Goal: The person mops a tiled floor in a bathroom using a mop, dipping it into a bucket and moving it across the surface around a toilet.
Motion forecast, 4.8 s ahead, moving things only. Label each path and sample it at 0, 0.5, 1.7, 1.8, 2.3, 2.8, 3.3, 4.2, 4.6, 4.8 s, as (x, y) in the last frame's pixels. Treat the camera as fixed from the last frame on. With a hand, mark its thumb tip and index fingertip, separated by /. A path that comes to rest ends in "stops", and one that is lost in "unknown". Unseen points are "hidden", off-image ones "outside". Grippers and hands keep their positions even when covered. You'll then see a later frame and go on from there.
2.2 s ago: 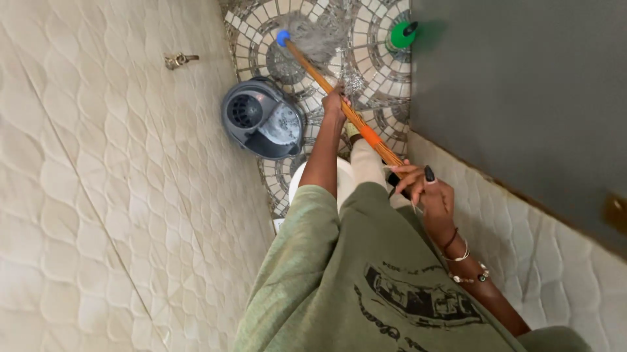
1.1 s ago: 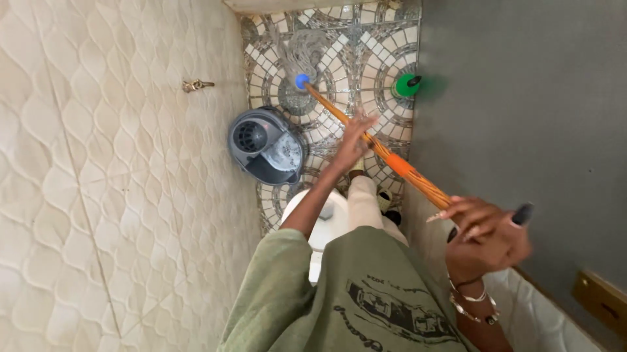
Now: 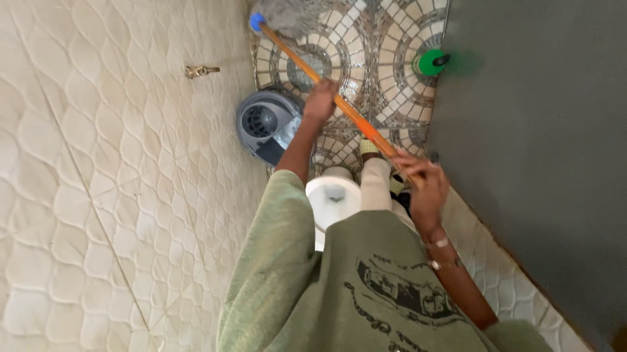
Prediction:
string mop with wooden handle: (312, 74) (328, 95) (413, 152) (408, 146) (368, 70) (365, 61) (392, 90) (390, 93) (343, 81) (300, 79)
left hand: (332, 100)/(337, 92) (353, 106)/(346, 97) (421, 173)/(424, 170) (418, 171)/(421, 168) (386, 104)/(389, 96) (388, 87)/(389, 79) (408, 110)/(408, 103) (419, 125)/(421, 119) (375, 113)/(377, 107) (338, 106)/(337, 99)
right hand: (434, 163)/(409, 175) (445, 175)/(430, 208) (511, 308)/(505, 310) (511, 304)/(497, 299) (500, 177)/(484, 170) (529, 126)/(498, 129) (556, 209)/(518, 228) (602, 226)/(538, 231) (526, 168)/(487, 179) (439, 144)/(425, 157)

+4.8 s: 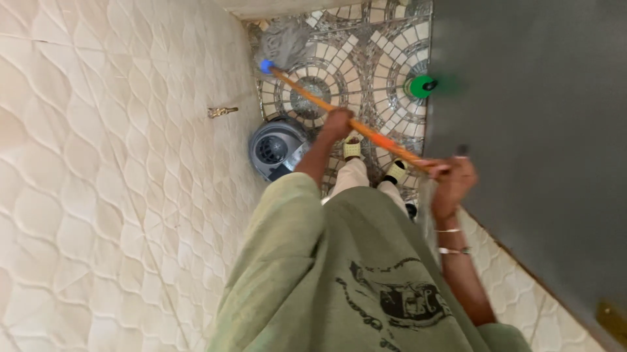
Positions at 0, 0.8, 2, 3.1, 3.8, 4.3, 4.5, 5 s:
string mop with wooden handle: (324, 106) (378, 74) (414, 85) (339, 105) (450, 107) (434, 127) (407, 131) (386, 156)
left hand: (355, 125)/(354, 118) (403, 86)/(396, 74) (437, 115)/(434, 111) (373, 108)/(368, 100) (471, 105)/(460, 105) (455, 130)/(451, 127) (431, 133)/(429, 128) (406, 150)/(406, 148)
right hand: (458, 157)/(445, 169) (537, 138)/(514, 171) outside/(572, 168) (487, 124)/(461, 149) (624, 184)/(570, 214) (619, 176)/(571, 189) (578, 178)/(540, 190) (545, 182)/(517, 202)

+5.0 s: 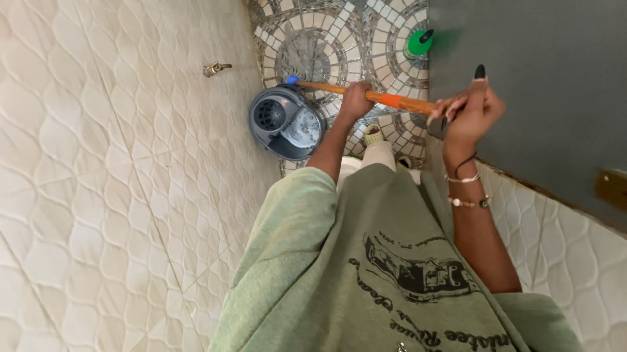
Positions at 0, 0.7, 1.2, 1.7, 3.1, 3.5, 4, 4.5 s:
string mop with wooden handle: (338, 89) (434, 111) (452, 166) (403, 175) (418, 158) (405, 130) (338, 44) (304, 48)
left hand: (371, 95)/(371, 93) (456, 108)/(449, 110) (465, 161)/(463, 157) (423, 170)/(420, 167) (444, 156)/(444, 149) (423, 123)/(419, 116) (382, 66)/(377, 58) (309, 62)/(308, 61)
right hand: (484, 78)/(458, 109) (602, 193)/(549, 209) (619, 261)/(573, 264) (556, 259)/(518, 259) (537, 267)/(499, 276) (475, 202)/(446, 227) (412, 121)/(394, 157) (326, 55)/(318, 54)

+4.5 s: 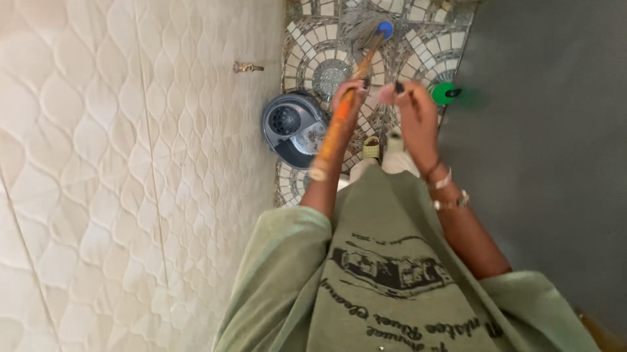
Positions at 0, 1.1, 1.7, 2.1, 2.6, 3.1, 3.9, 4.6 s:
string mop with wooden handle: (361, 74) (321, 74) (316, 95) (315, 190) (296, 309) (262, 299) (288, 241) (307, 218)
left hand: (362, 89)/(361, 87) (312, 65)/(315, 71) (284, 104)/(291, 118) (246, 313)/(274, 301) outside outside (285, 253)/(288, 258) (309, 223)/(311, 232)
right hand: (399, 96)/(391, 93) (323, 75)/(323, 71) (328, 92)/(324, 84) (327, 160)/(321, 155) (307, 248)/(301, 247) (278, 252)/(272, 253) (289, 238)/(287, 234) (307, 213)/(307, 209)

